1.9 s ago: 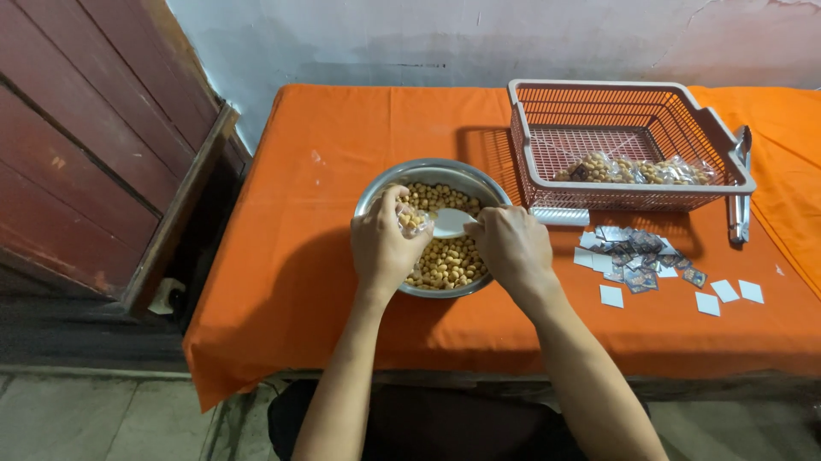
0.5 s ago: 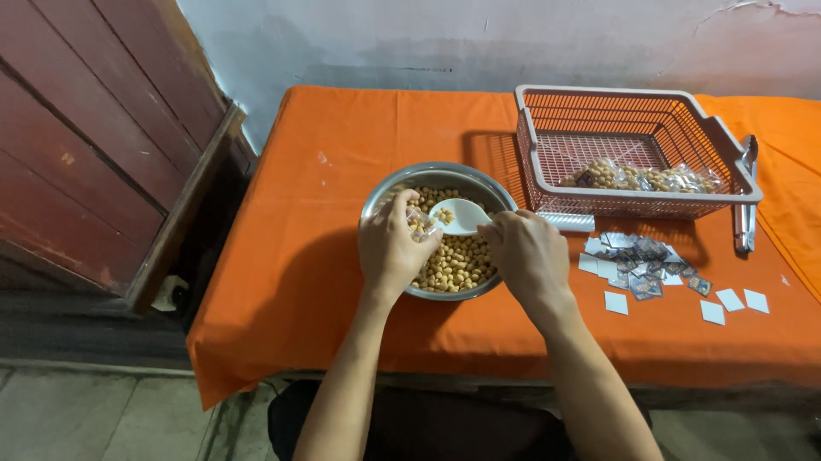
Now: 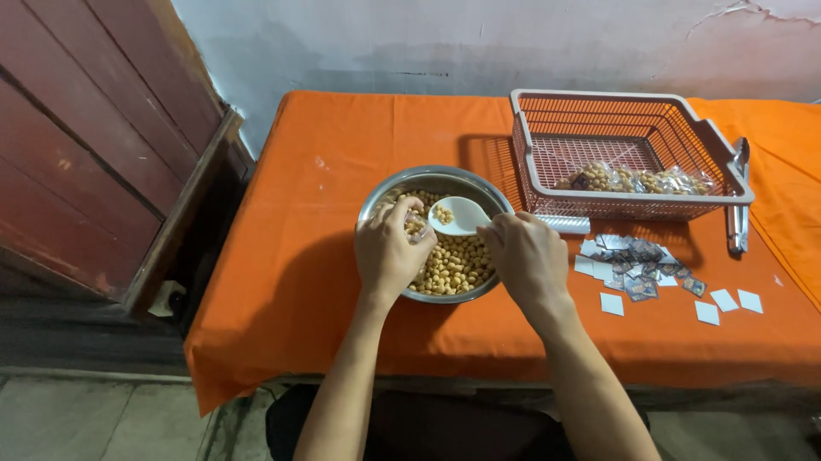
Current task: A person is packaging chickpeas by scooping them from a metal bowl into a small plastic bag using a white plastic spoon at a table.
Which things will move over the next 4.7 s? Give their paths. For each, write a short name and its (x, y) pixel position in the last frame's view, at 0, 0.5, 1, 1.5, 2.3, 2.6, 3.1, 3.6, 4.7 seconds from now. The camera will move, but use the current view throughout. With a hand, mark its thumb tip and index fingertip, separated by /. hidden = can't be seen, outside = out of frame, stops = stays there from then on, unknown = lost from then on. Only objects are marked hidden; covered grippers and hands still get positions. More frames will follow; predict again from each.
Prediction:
white plastic spoon: (470, 219) (459, 213) (461, 235) (459, 218) (468, 204) (463, 238) (459, 216) stops
right hand: (485, 234)/(493, 231) (478, 237)/(486, 221) (478, 240)/(483, 242) (471, 227)/(478, 226) (482, 233)/(494, 218) (479, 241)/(486, 246) (469, 224)/(477, 226) stops

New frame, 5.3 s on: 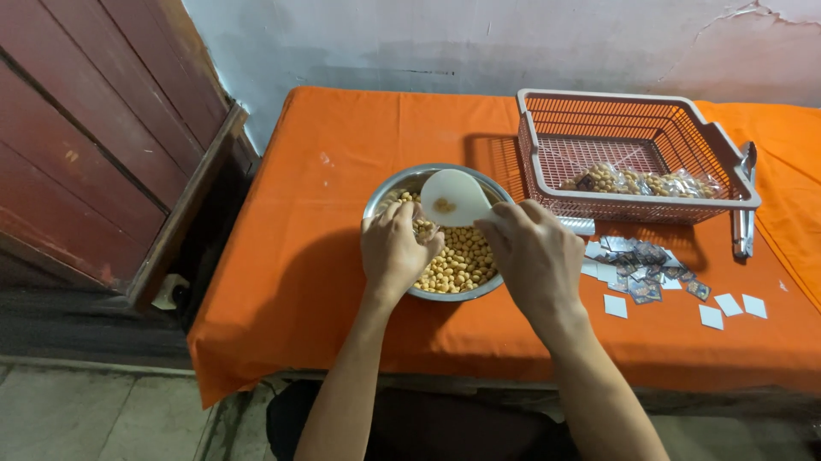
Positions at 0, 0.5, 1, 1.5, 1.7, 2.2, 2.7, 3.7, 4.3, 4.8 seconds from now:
white plastic spoon: (470, 205) (462, 232) (461, 215) (466, 209) (472, 204) (462, 216) (481, 213) (467, 203) (465, 217) (463, 215)
right hand: (482, 228)/(494, 212) (478, 233)/(485, 237) (471, 222)/(480, 224) (478, 229)/(492, 215) (482, 229)/(498, 218) (471, 224)/(482, 229) (490, 225)/(502, 219) (486, 226)/(492, 212) (474, 224)/(482, 226) (472, 225)/(476, 226)

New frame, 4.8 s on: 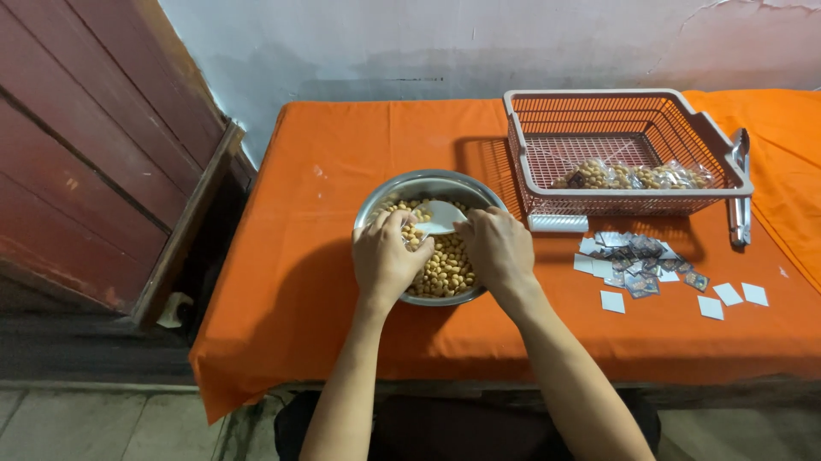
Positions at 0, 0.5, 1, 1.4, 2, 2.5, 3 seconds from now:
white plastic spoon: (452, 219) (462, 207) (462, 238) (452, 220) (450, 222) (470, 246) (470, 246)
small clear plastic bag of chickpeas: (410, 234) (413, 233) (412, 234) (410, 234) (412, 234) (420, 240) (436, 239)
left hand: (435, 241)/(414, 224) (430, 243)/(413, 224) (432, 240)/(413, 223) (433, 239)/(412, 224) (437, 240)/(415, 223) (445, 263)/(425, 212) (457, 263)/(441, 212)
right hand: (463, 227)/(468, 228) (476, 226)/(487, 214) (474, 237)/(483, 240) (462, 227)/(472, 227) (446, 227)/(455, 216) (427, 232)/(422, 220) (471, 201)/(455, 192)

